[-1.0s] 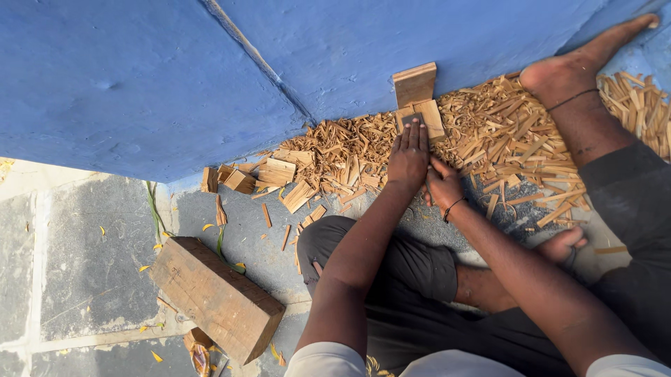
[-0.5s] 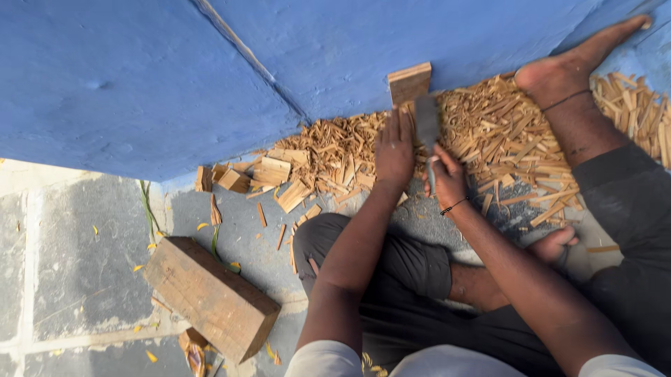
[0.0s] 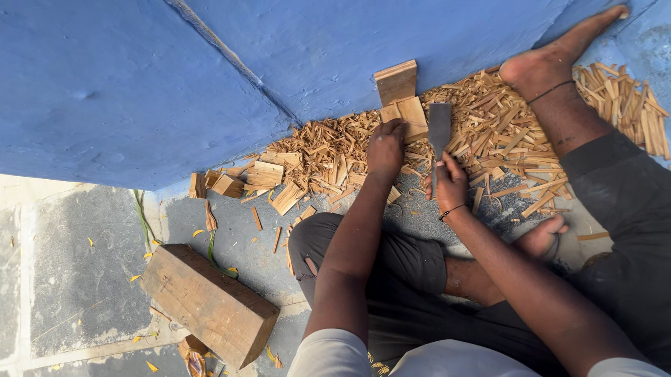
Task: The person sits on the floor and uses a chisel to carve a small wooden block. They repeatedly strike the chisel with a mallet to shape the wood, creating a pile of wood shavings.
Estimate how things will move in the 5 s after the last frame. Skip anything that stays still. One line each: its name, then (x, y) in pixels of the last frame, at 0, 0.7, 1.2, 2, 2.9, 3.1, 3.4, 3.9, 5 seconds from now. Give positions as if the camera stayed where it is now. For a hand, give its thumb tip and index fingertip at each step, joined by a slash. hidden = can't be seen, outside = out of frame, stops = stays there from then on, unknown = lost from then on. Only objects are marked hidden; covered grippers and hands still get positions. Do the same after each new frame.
wide flat metal chisel: (438, 150) (428, 156) (436, 151) (421, 145) (416, 151) (424, 157) (421, 140) (426, 159) (423, 155)
thin wooden strip: (399, 113) (387, 136) hidden hidden hidden hidden hidden hidden hidden
thin wooden strip: hidden hidden hidden hidden (530, 161) (502, 176) (451, 154) (396, 131) (403, 114)
left hand: (400, 137)/(405, 125) (384, 135)/(388, 129) (282, 180)/(284, 178) (467, 156)/(472, 146) (500, 159)/(503, 154) (477, 170)/(484, 165) (428, 148)/(433, 142) (383, 125)/(390, 115) (395, 136)/(397, 123)
right hand: (438, 165)/(441, 151) (429, 168)/(427, 154) (432, 160)/(433, 145) (416, 166)/(414, 166) (415, 169)/(417, 156) (419, 163)/(426, 145) (420, 168)/(416, 157) (428, 178)/(429, 161) (424, 173)/(423, 158)

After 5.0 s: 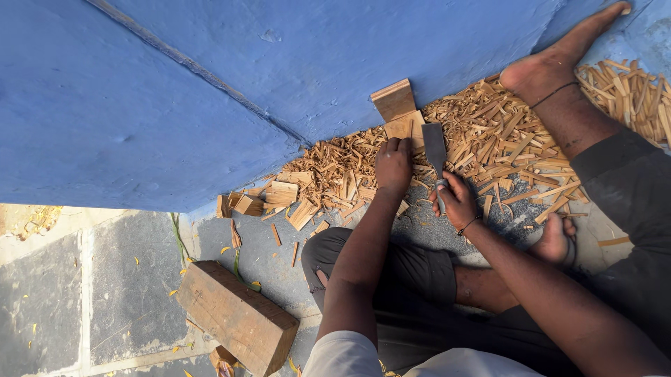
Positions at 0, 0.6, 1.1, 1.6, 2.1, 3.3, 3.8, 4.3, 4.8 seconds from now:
wide flat metal chisel: (437, 168) (438, 168) (439, 171) (433, 175) (424, 184) (451, 171) (445, 169) (440, 174) (439, 177)
thin wooden strip: (411, 132) (404, 133) (402, 131) (399, 132) stops
left hand: (406, 151)/(408, 140) (398, 154)/(402, 143) (403, 151)/(406, 142) (432, 182)/(427, 150) (431, 187)/(417, 157) (394, 152)/(394, 131) (407, 154)/(410, 140) (400, 151)/(404, 143) (413, 168)/(416, 138)
right hand: (439, 185)/(437, 170) (439, 187)/(439, 171) (438, 191)/(440, 174) (434, 199)/(439, 169) (433, 194)/(429, 177) (451, 185)/(456, 171) (446, 184)/(446, 169) (443, 188)/(442, 174) (441, 188)/(444, 175)

